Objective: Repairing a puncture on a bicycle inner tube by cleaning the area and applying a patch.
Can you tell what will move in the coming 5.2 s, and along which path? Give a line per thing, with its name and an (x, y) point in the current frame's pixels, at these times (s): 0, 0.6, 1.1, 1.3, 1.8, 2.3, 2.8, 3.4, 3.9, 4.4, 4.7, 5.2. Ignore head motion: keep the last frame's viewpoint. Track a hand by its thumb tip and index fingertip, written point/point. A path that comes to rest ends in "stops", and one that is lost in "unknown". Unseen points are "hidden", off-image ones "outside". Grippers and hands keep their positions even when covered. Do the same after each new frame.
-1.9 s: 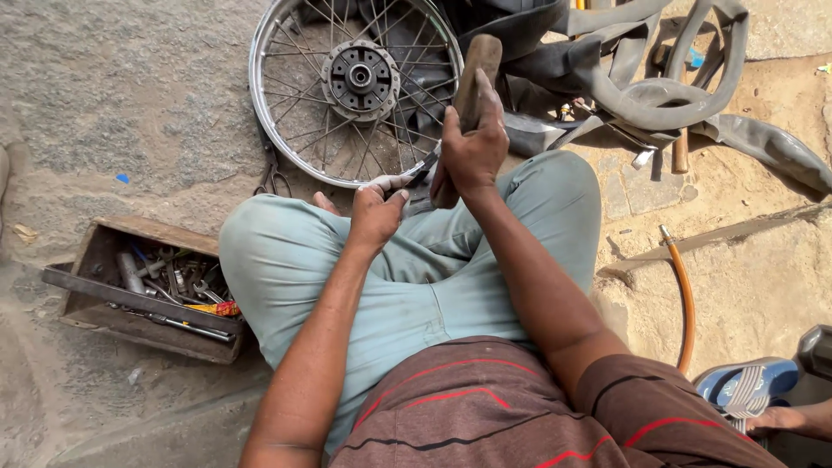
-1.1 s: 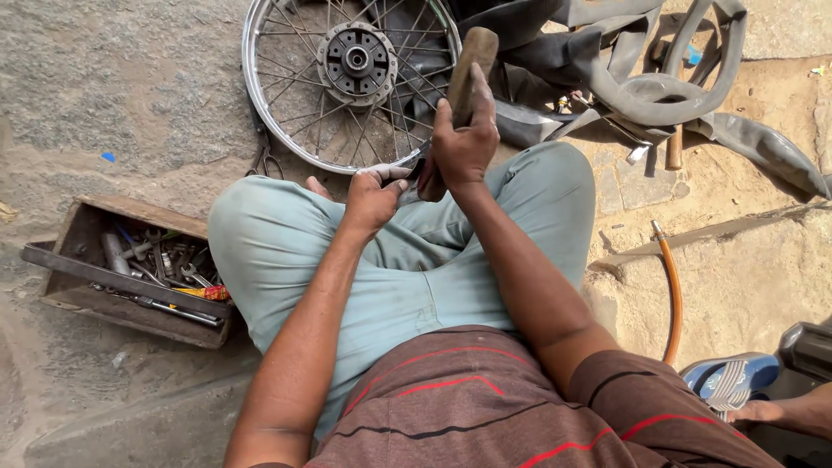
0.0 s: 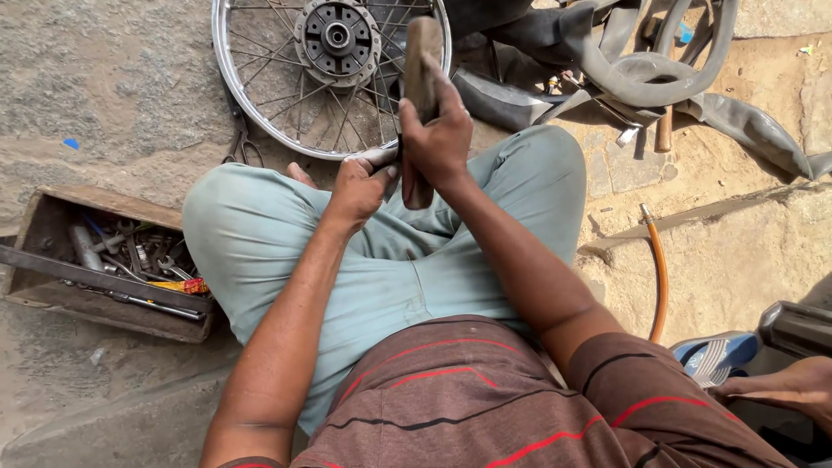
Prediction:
wooden sanding block: (420, 110) (435, 126) (405, 151) (469, 81) (423, 136) (486, 61) (506, 25) (472, 76) stops
narrow black rubber strip: (391, 159) (397, 157) (387, 173) (404, 157) (388, 165) (388, 151) (369, 148) (371, 149) (378, 141) (390, 136) (386, 139) (321, 94)
left hand: (397, 166)/(406, 150) (396, 162)/(404, 149) (398, 167)/(408, 151) (399, 169)/(406, 149) (403, 171)/(410, 161) (384, 160)/(385, 135) (370, 153)/(366, 132) (370, 150)/(368, 131) (369, 142)/(370, 126) (381, 143)/(391, 135) (383, 148)/(394, 149) outside
right hand: (405, 108)/(428, 60) (419, 125)/(446, 79) (399, 139)/(414, 89) (442, 84)/(480, 41) (412, 134)/(428, 81) (458, 66)/(492, 13) (484, 74)/(510, 20) (442, 127)/(427, 117) (384, 170)/(384, 149) (388, 166)/(396, 171) (388, 165)/(392, 168) (489, 201)/(496, 175)

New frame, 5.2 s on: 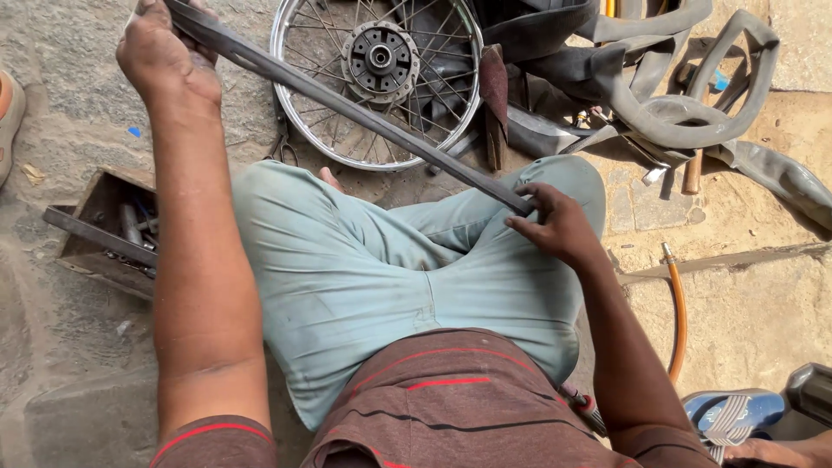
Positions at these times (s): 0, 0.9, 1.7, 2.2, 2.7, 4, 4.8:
wooden sanding block: (495, 101) (495, 101) (495, 101) (495, 101) (498, 98) (612, 236) (608, 232)
narrow black rubber strip: (358, 113) (307, 116) (432, 161) (402, 172) (409, 168) (400, 169) (401, 171)
left hand: outside (177, 11)/(199, 17) (431, 178)/(437, 165) (406, 173)/(409, 164) (410, 169)/(411, 161) (401, 161)/(403, 154) (404, 164)/(404, 154)
right hand: (508, 223)/(516, 198) (498, 188)/(495, 164) (438, 177)/(432, 182) (511, 116)/(519, 108) (488, 118)/(513, 87) (594, 227)/(591, 206) (596, 195)/(607, 178)

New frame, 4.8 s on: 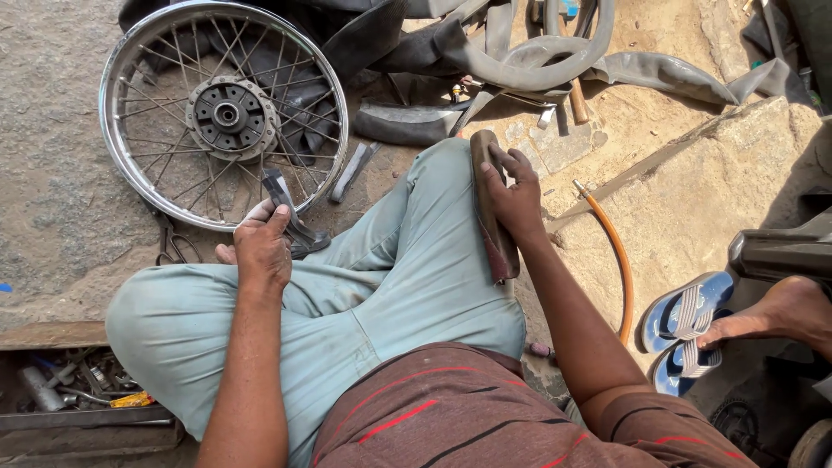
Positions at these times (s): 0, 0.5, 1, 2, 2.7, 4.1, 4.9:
wooden sanding block: (493, 208) (489, 208) (330, 145) (310, 169) (308, 169) (475, 211) (475, 211)
narrow black rubber strip: (287, 212) (294, 203) (309, 206) (322, 219) (315, 215) (326, 201) (305, 190)
left hand: (286, 205)/(284, 193) (294, 202)/(273, 173) (312, 209)/(313, 196) (336, 223)/(341, 208) (323, 221)/(330, 203) (324, 198)/(320, 178) (310, 198)/(323, 196)
right hand: (482, 168)/(489, 146) (476, 194)/(502, 147) (324, 165)/(326, 109) (309, 176)/(304, 130) (305, 180)/(296, 133) (334, 222)/(342, 184) (315, 231)/(320, 202)

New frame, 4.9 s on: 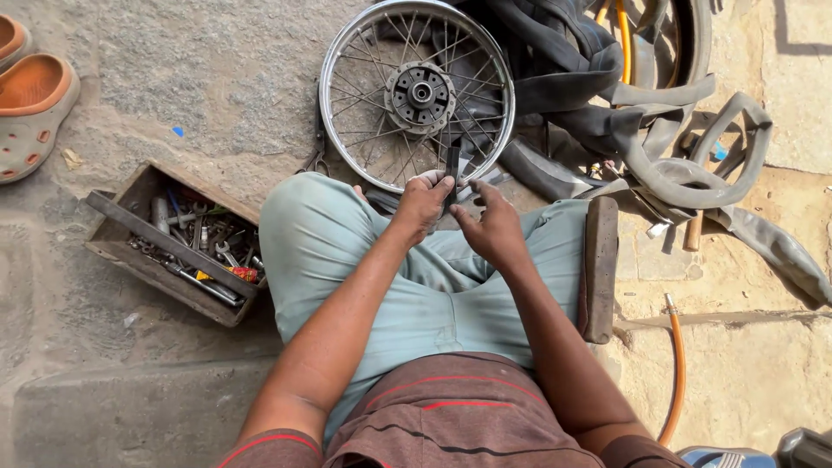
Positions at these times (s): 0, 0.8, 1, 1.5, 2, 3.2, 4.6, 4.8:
wooden sanding block: (598, 269) (598, 269) (598, 269) (598, 269) (598, 269) (580, 258) (627, 250) (627, 250)
narrow black rubber strip: (452, 172) (463, 166) (467, 162) (461, 170) (433, 176) (547, 257) (545, 258) (534, 253)
yellow and red glue tube: (231, 273) (231, 273) (231, 273) (209, 240) (445, 145) (615, 272) (610, 238) (585, 252)
left hand: (454, 179)/(462, 184) (465, 176)/(472, 188) (461, 173)/(467, 181) (456, 179)/(465, 180) (434, 183)/(437, 185) (535, 260)/(535, 256) (522, 260)/(531, 255) (519, 262)/(526, 258)
right hand: (455, 205)/(469, 186) (243, 243)/(233, 233) (243, 248)/(244, 243) (239, 249)/(234, 245) (439, 160)/(452, 154) (599, 275)/(604, 262) (618, 240)/(584, 235) (575, 254)/(569, 244)

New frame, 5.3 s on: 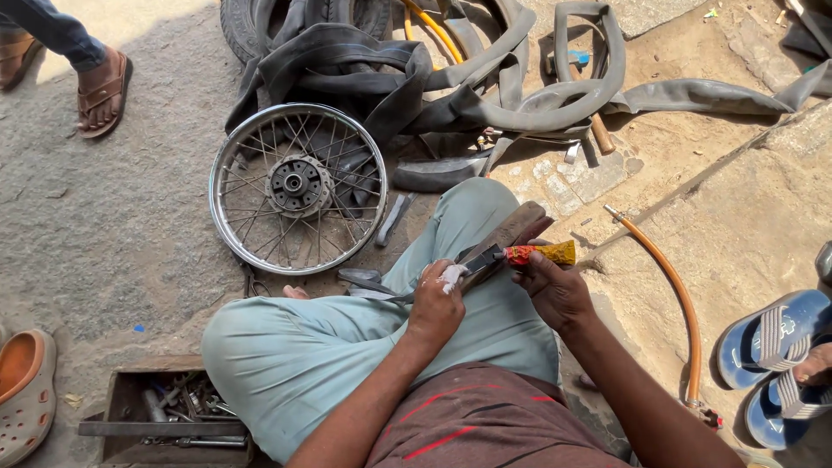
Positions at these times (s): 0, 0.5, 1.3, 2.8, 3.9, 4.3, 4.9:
yellow and red glue tube: (538, 254) (536, 241) (514, 259) (509, 261) (521, 257) (512, 260) (546, 243)
right hand: (535, 255)/(528, 243) (536, 244)/(531, 232) (511, 264)/(503, 258) (510, 266)/(504, 256) (508, 267)/(509, 257) (500, 269)/(505, 258) (535, 247)/(535, 240)

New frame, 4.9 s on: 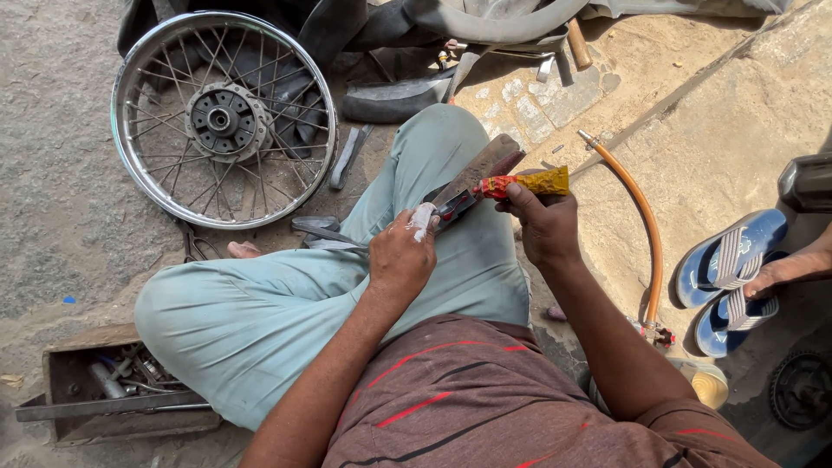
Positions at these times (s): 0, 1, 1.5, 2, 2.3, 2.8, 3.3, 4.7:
narrow black rubber strip: (450, 211) (437, 215) (434, 211) (443, 211) (427, 218) (437, 209) (431, 216) (438, 214)
yellow and red glue tube: (523, 185) (482, 196) (481, 199) (564, 255) (559, 234) (559, 234) (559, 234) hidden
left hand: (434, 220)/(429, 215) (435, 223)/(427, 211) (437, 223)/(426, 212) (431, 234)/(427, 227) (429, 234)/(424, 225) (430, 236)/(424, 226) (429, 243)/(424, 229) (433, 232)/(419, 228)
right hand: (510, 190)/(510, 181) (471, 208)/(474, 196) (474, 207)/(475, 198) (546, 216)/(561, 190) (472, 220)/(436, 200) (492, 224)/(457, 191) (489, 222)/(446, 189) (479, 207)/(443, 177)

